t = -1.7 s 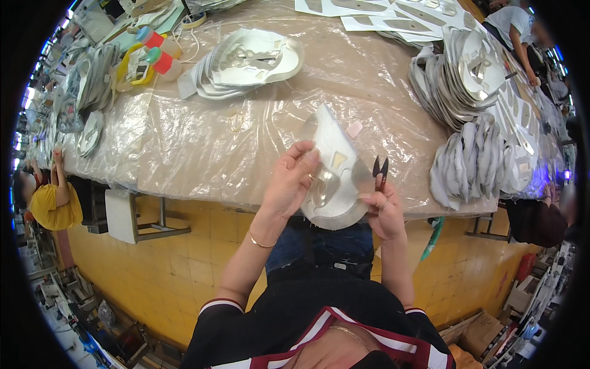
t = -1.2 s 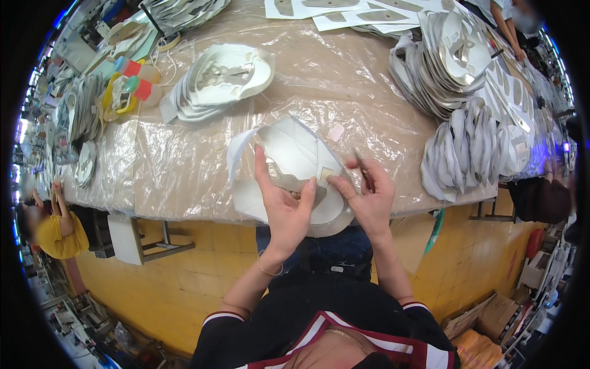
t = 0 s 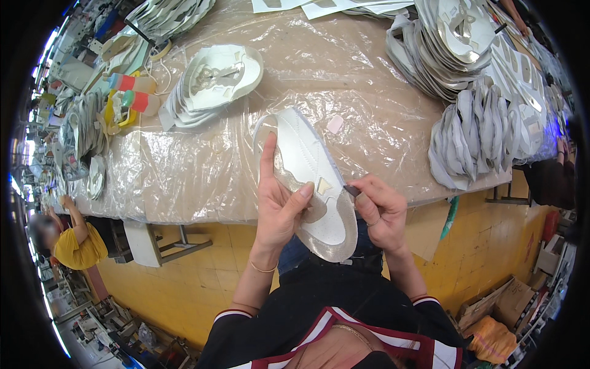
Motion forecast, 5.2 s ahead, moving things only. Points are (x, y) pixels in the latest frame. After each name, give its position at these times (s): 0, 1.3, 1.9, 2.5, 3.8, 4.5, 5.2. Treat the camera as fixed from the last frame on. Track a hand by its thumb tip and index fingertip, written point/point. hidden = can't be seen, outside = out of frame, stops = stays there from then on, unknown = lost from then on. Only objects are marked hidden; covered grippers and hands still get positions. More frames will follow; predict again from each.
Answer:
white and gold shoe upper: (308, 181) (315, 189) (284, 176) (291, 179) (310, 186) (318, 189) (331, 185)
red-handled thread snips: (356, 193) (364, 197) (368, 186) (367, 184) (365, 189) (375, 179) (388, 176)
left hand: (311, 184)/(271, 136) (316, 188)/(283, 140) (305, 189)/(242, 149) (312, 190)/(251, 148) (324, 198)/(272, 146) (332, 206)/(289, 148) (350, 204)/(311, 147)
right hand: (356, 203)/(345, 180) (356, 205)/(352, 184) (362, 200)/(364, 175) (364, 195)/(366, 175) (368, 198)/(360, 178) (378, 192)/(366, 173) (389, 183)/(379, 167)

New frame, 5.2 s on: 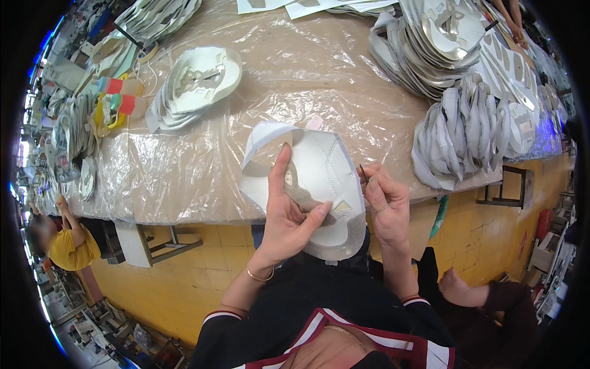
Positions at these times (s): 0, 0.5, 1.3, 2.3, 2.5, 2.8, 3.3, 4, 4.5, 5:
white and gold shoe upper: (306, 186) (300, 176) (318, 189) (308, 193) (304, 192) (298, 183) (301, 185) (306, 187) stops
red-handled thread snips: (365, 177) (373, 173) (385, 167) (377, 162) (393, 161) (366, 185) (358, 182) (339, 179) stops
left hand: (325, 206)/(286, 148) (329, 200)/(291, 148) (346, 210)/(317, 158) (336, 215)/(309, 160) (332, 210)/(300, 155) (316, 190)/(296, 161) (304, 175)/(309, 168) (315, 185)/(310, 171) (319, 185)/(315, 183) (319, 184)/(314, 181)
right hand: (365, 184)/(356, 168) (369, 183)/(376, 160) (381, 174)/(384, 151) (377, 172)/(380, 155) (369, 176)/(373, 154) (343, 190)/(341, 185) (347, 186)/(353, 171) (337, 187)/(338, 172) (334, 186)/(336, 170) (333, 186)/(332, 170)

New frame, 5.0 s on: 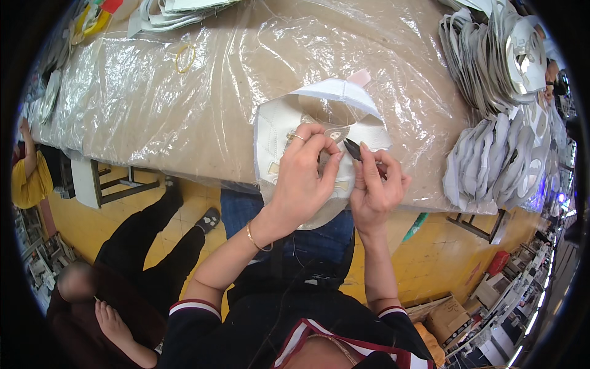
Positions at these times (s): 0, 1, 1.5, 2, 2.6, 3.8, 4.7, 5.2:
red-handled thread snips: (361, 156) (357, 149) (349, 164) (350, 161) (351, 191) (353, 186) (349, 183) (356, 183)
left hand: (337, 156)/(331, 151) (339, 155)/(334, 153) (335, 153)/(329, 155) (334, 149)/(328, 147) (319, 185)/(313, 173) (316, 166)/(309, 162) (282, 181)/(250, 137) (303, 197)/(291, 156)
right hand: (352, 164)/(362, 145) (357, 157)/(359, 139) (348, 174)/(351, 153) (349, 171)/(352, 154) (342, 200)/(352, 179) (346, 193)/(355, 175) (345, 194)/(350, 177) (355, 192)/(359, 179)

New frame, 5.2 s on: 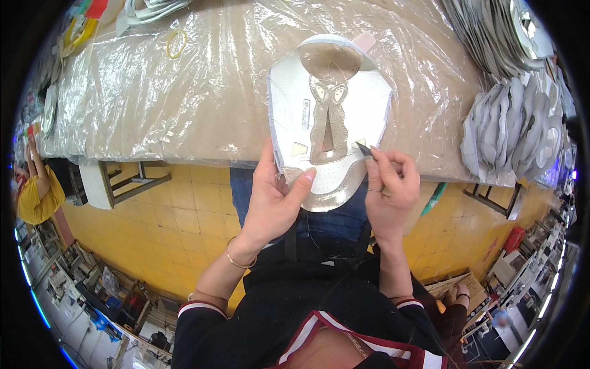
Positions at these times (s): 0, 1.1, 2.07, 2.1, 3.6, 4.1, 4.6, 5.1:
white and gold shoe upper: (329, 124) (328, 121) (337, 131) (336, 130) (353, 133) (357, 135) (366, 126) (378, 124)
red-handled thread snips: (369, 153) (356, 167) (353, 164) (361, 161) (346, 161) (354, 172) (367, 174) (385, 181)
left hand: (313, 172)/(297, 128) (312, 180)/(301, 143) (310, 184)/(304, 144) (309, 182)/(303, 143) (321, 181)/(328, 151) (320, 181)/(326, 135) (324, 171)/(327, 127) (334, 173)/(339, 125)
right hand: (369, 163)/(372, 149) (356, 177)/(359, 156) (359, 177)/(357, 160) (363, 173)/(365, 155) (342, 171)/(340, 148) (347, 180)/(353, 154) (365, 187)/(372, 162) (380, 193)/(389, 170)

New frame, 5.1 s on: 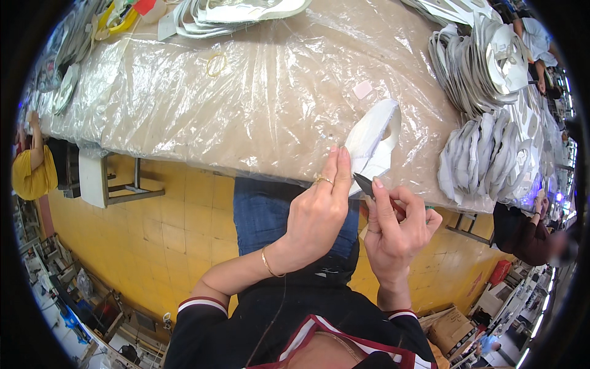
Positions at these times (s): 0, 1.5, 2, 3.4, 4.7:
white and gold shoe upper: (371, 150) (361, 142) (363, 139) (328, 159) (329, 160)
red-handled thread snips: (374, 192) (487, 280) (461, 280) (473, 217) (378, 173)
left hand: (333, 189)/(342, 149) (320, 134)/(323, 126) (322, 140)/(328, 128) (250, 157)/(262, 135) (357, 142)/(348, 141)
right hand: (371, 202)/(378, 182) (514, 295)/(497, 336) (495, 280)/(464, 349) (488, 215)/(464, 193) (370, 178)/(386, 162)

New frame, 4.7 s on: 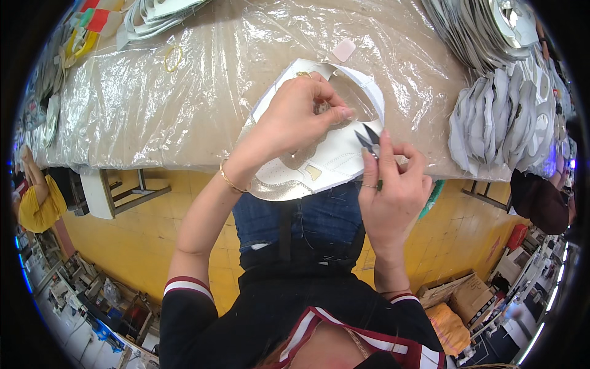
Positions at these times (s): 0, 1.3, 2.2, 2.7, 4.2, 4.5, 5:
white and gold shoe upper: (315, 138) (311, 141) (322, 155) (322, 154) (325, 144) stops
red-handled thread snips: (375, 148) (365, 136) (392, 171) (359, 150) (365, 143) (347, 148) (331, 152)
left hand: (345, 114)/(336, 112) (313, 109)/(294, 90) (306, 142)/(321, 139) (304, 138)/(318, 136) (295, 143)/(304, 127) (286, 143)/(299, 128) (293, 143)/(305, 127)
right hand: (366, 155)/(384, 133) (359, 143)/(368, 127) (356, 151)/(356, 147) (357, 162)/(359, 135) (342, 147)/(342, 135) (338, 157)/(343, 131) (331, 163)/(333, 140)

